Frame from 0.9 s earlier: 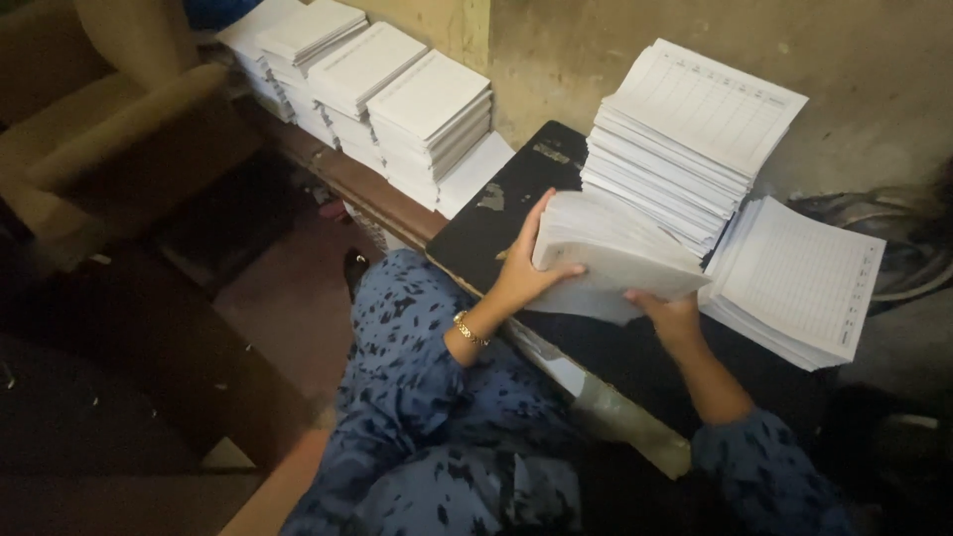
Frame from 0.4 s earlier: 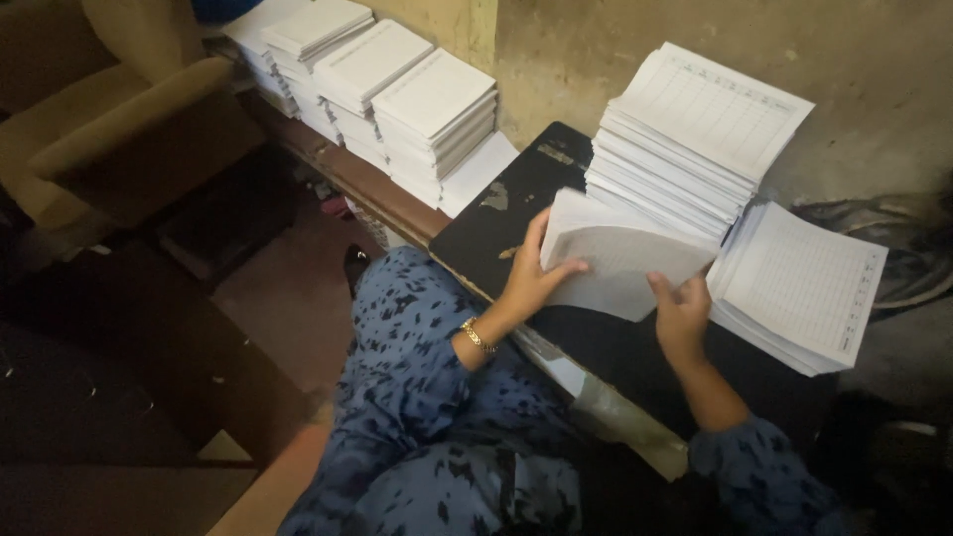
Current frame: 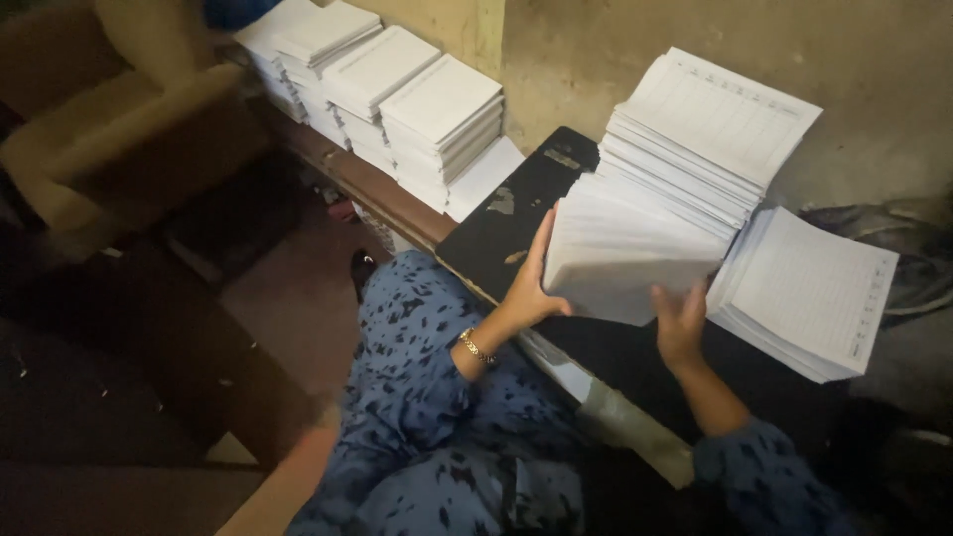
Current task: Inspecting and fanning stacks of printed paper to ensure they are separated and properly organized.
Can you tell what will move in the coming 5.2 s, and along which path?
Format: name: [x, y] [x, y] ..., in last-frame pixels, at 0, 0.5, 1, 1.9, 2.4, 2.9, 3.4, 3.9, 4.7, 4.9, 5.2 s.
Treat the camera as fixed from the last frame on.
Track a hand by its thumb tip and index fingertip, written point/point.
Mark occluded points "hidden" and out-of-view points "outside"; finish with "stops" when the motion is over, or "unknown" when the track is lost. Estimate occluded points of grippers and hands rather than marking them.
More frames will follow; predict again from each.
bundle of white printed sheets: [631, 256] [628, 253] [630, 253] [631, 254] [628, 255] [621, 267] [620, 268] [620, 268] [609, 285] [586, 286] [552, 256]
left hand: [566, 313]/[549, 211] [535, 292]/[557, 204] [541, 303]/[553, 200] [561, 320]/[558, 202] [575, 313]/[550, 205] [567, 289]/[559, 223] [559, 282]/[558, 233] [559, 270]/[559, 239] [561, 270]/[553, 257] [546, 267]/[540, 257] [522, 247]/[524, 244]
right hand: [653, 288]/[671, 275] [654, 290]/[668, 278] [652, 292]/[669, 274] [653, 290]/[670, 271] [653, 290]/[670, 271] [657, 283]/[670, 272] [661, 284]/[671, 269] [662, 283]/[671, 267] [655, 279]/[669, 256] [637, 279]/[645, 255] [654, 263]/[689, 235]

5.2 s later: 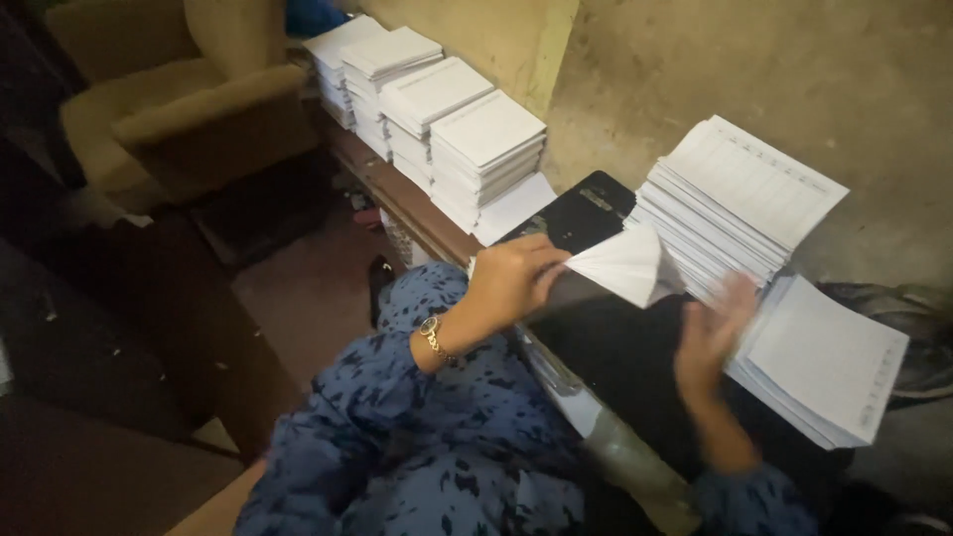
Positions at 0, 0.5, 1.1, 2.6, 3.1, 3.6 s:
left hand: [565, 265]/[568, 263] [589, 284]/[591, 282] [589, 260]/[588, 263] [593, 276]/[595, 276] [577, 267]/[580, 266] [569, 263]/[572, 264]
right hand: [682, 304]/[719, 283] [598, 297]/[600, 280] [612, 276]/[610, 270] [599, 289]/[599, 274] [621, 284]/[615, 276] [631, 279]/[626, 272]

